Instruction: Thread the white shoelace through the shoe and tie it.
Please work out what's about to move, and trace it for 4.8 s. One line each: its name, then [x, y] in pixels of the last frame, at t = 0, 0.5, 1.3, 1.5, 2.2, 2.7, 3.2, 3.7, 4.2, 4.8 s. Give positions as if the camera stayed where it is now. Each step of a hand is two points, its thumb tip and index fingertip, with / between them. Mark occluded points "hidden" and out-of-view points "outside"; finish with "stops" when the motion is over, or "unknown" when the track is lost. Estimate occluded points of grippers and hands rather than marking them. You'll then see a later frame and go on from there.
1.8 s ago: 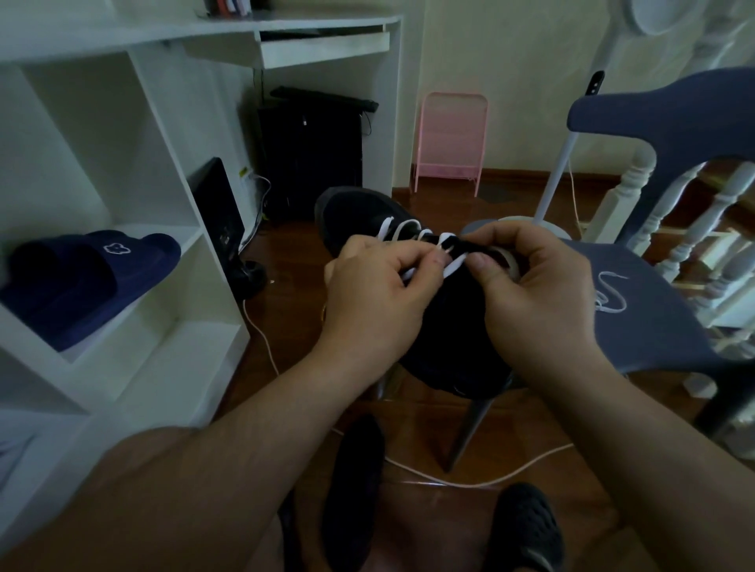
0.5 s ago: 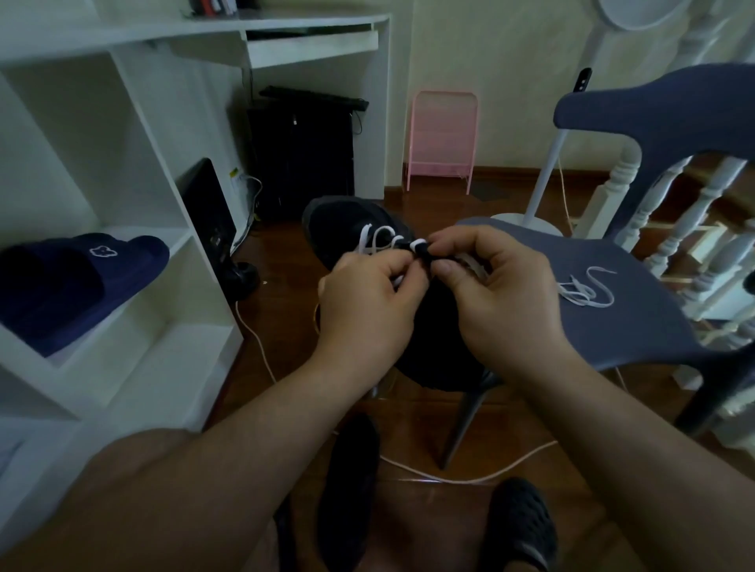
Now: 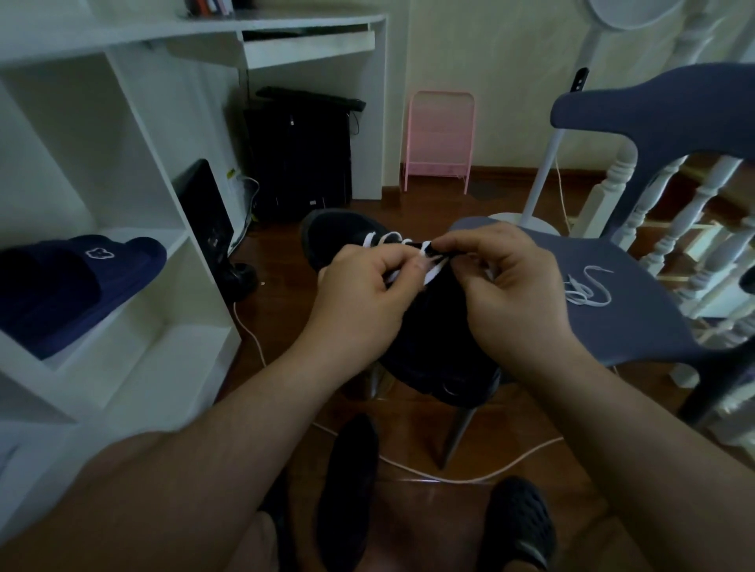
black sneaker: [415, 304] [416, 294] [400, 247] [403, 255] [380, 265] [389, 285] [405, 317] [428, 338] [432, 340] [413, 323]
white shoelace: [410, 251] [418, 242] [416, 221] [414, 229] [399, 235] [413, 254] [403, 258] [399, 279] [416, 274] [408, 268]
left hand: [419, 253]/[433, 271] [410, 253]/[427, 232] [349, 245]/[352, 250] [352, 255]/[352, 253] [332, 245]/[326, 241] [351, 256]/[349, 241] [369, 268]/[375, 268] [389, 299]/[403, 295] [405, 300]/[404, 277] [378, 279]/[366, 260]
right hand: [462, 257]/[436, 240] [461, 245]/[451, 236] [523, 253]/[508, 254] [531, 230]/[503, 230] [512, 245]/[509, 261] [461, 244]/[465, 255] [391, 281]/[410, 274] [406, 280]/[400, 276] [411, 281]/[414, 287] [418, 281]/[440, 268]

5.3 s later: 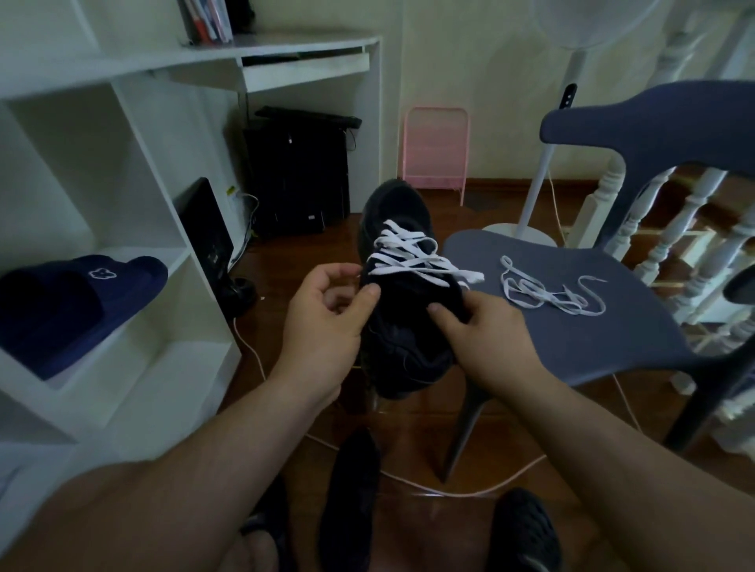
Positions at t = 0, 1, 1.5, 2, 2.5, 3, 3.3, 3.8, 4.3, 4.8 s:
black sneaker: [403, 289] [401, 300] [391, 310] [405, 304] [377, 357] [408, 485] [419, 509] [415, 503] stops
white shoelace: [412, 257] [410, 263] [394, 272] [411, 266] [376, 342] [409, 470] [420, 494] [415, 492] stops
left hand: [370, 286]/[363, 269] [337, 275]/[355, 278] [294, 289]/[317, 284] [403, 306]/[375, 261] [362, 395]/[351, 348] [398, 503]/[386, 475] [404, 511]/[396, 493] [381, 499]/[378, 483] [390, 474]/[397, 475] [395, 478]/[399, 478]
right hand: [432, 304]/[446, 320] [449, 293]/[441, 300] [439, 301]/[428, 303] [439, 302]/[437, 302] [396, 358]/[390, 366] [431, 480]/[433, 483] [439, 509]/[435, 517] [441, 509]/[434, 505] [433, 481]/[430, 484] [431, 486]/[427, 487]

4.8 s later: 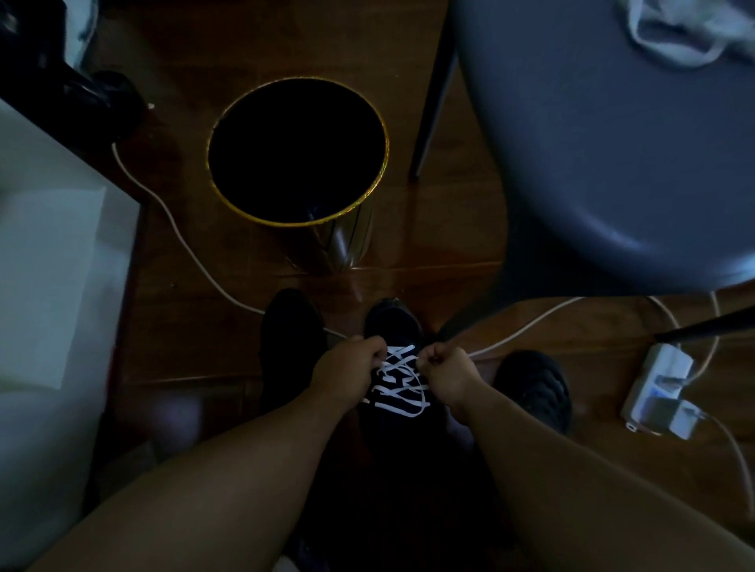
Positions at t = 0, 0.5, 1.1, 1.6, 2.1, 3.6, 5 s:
left hand: [375, 360]/[380, 360] [364, 364]/[367, 360] [370, 373]/[380, 373] [370, 371]/[370, 374] [381, 374]/[380, 374] [366, 372]/[366, 380] [401, 399]/[395, 404]
right hand: [421, 364]/[416, 368] [423, 372]/[425, 368] [424, 381]/[419, 385] [433, 376]/[427, 378] [426, 387]/[420, 388] [430, 394]/[422, 397] [425, 410]/[419, 406]

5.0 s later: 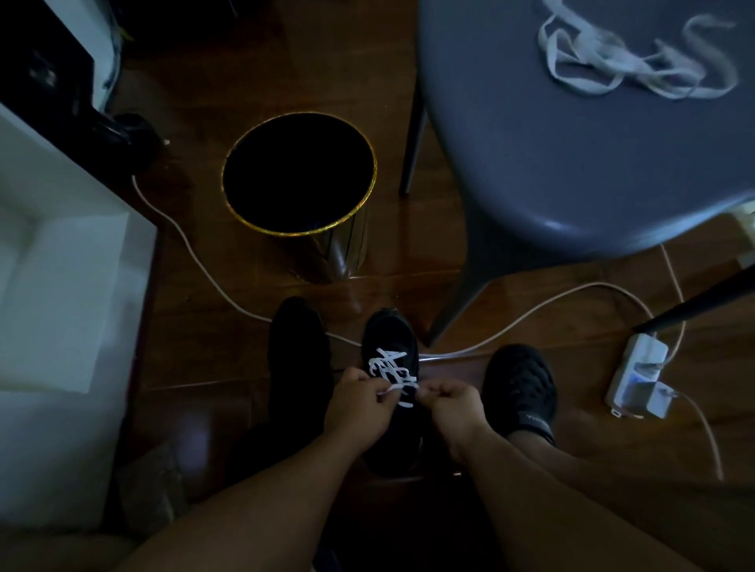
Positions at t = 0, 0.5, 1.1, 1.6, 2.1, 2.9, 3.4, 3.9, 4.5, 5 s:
left hand: [397, 389]/[391, 396] [377, 382]/[394, 386] [405, 382]/[400, 386] [404, 386]/[397, 382] [369, 383]/[360, 382] [342, 378]/[333, 389] [377, 369]/[374, 370] [363, 377]/[351, 374] [385, 400]/[370, 405] [376, 399]/[378, 410]
right hand: [419, 398]/[413, 395] [412, 396]/[406, 398] [405, 393]/[404, 395] [401, 388]/[396, 388] [466, 388]/[455, 384] [447, 375]/[442, 376] [400, 389]/[399, 388] [398, 384]/[410, 382] [407, 397]/[413, 388] [399, 405]/[407, 393]

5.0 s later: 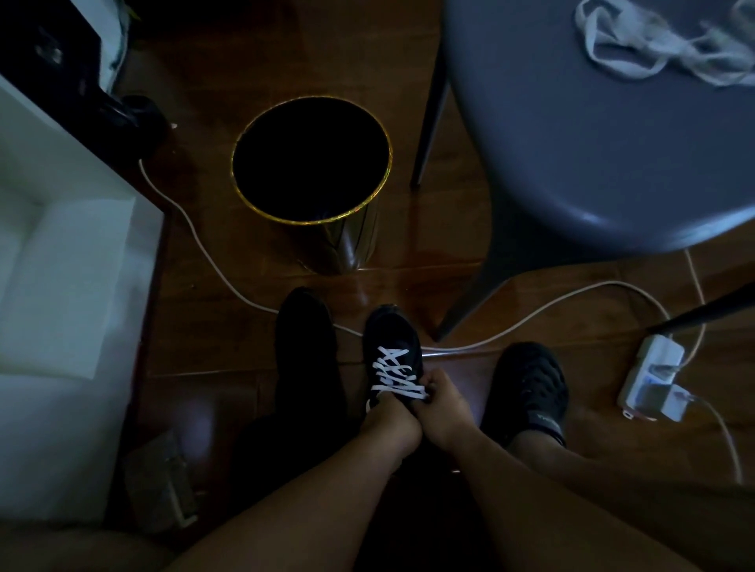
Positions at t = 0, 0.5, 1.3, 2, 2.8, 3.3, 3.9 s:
black sneaker: [396, 389] [395, 386] [381, 391] [381, 391] [381, 391] [377, 390] [390, 384]
white shoelace: [398, 375] [395, 369] [386, 371] [381, 378] [379, 379] [382, 376] [395, 370]
left hand: [384, 394]/[386, 405] [380, 384]/[382, 395] [372, 365]/[374, 368] [360, 373]/[366, 372] [365, 391]/[367, 391] [362, 386]/[361, 387] [369, 376]/[374, 365]
right hand: [407, 400]/[416, 389] [401, 403]/[410, 388] [403, 388]/[396, 383] [407, 372]/[400, 380] [396, 367]/[387, 384] [419, 376]/[407, 380] [420, 378]/[406, 379]

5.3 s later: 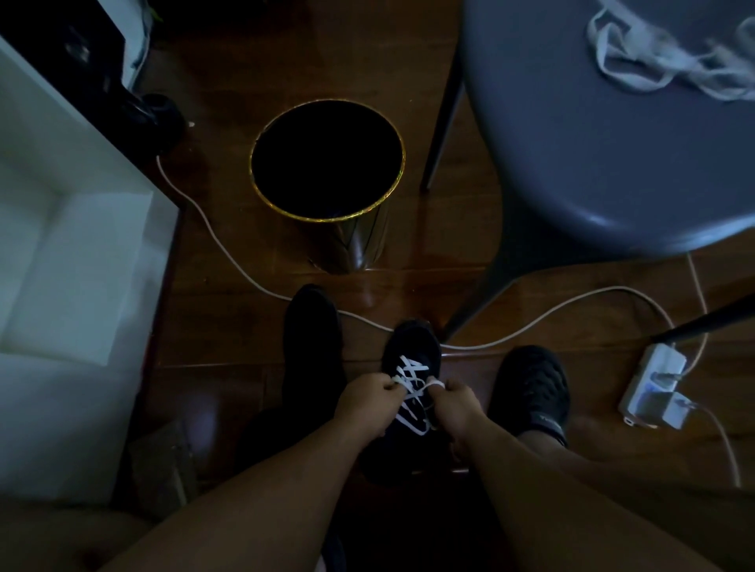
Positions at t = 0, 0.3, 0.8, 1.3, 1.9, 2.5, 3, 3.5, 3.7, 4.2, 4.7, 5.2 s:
white shoelace: [413, 392] [412, 393] [409, 390] [407, 389] [403, 393] [404, 394] [409, 396] [407, 397] [408, 397] [410, 391] [393, 380] [386, 384]
left hand: [400, 383]/[397, 402] [384, 389]/[390, 379] [376, 380]/[374, 394] [382, 381]/[368, 391] [367, 375]/[368, 385] [394, 436]/[385, 407] [394, 416]/[389, 409] [380, 397]/[378, 404] [382, 398]/[375, 412] [375, 399]/[366, 415] [328, 391]/[323, 399] [337, 373]/[324, 385]
right hand: [427, 378]/[421, 395] [424, 386]/[419, 397] [411, 407]/[421, 404] [408, 403]/[422, 413] [432, 416]/[429, 426] [425, 415]/[427, 418] [434, 419]/[432, 406] [430, 460]/[430, 421] [427, 446]/[432, 421] [483, 387]/[490, 406] [498, 402]/[501, 410] [462, 380]/[477, 399]

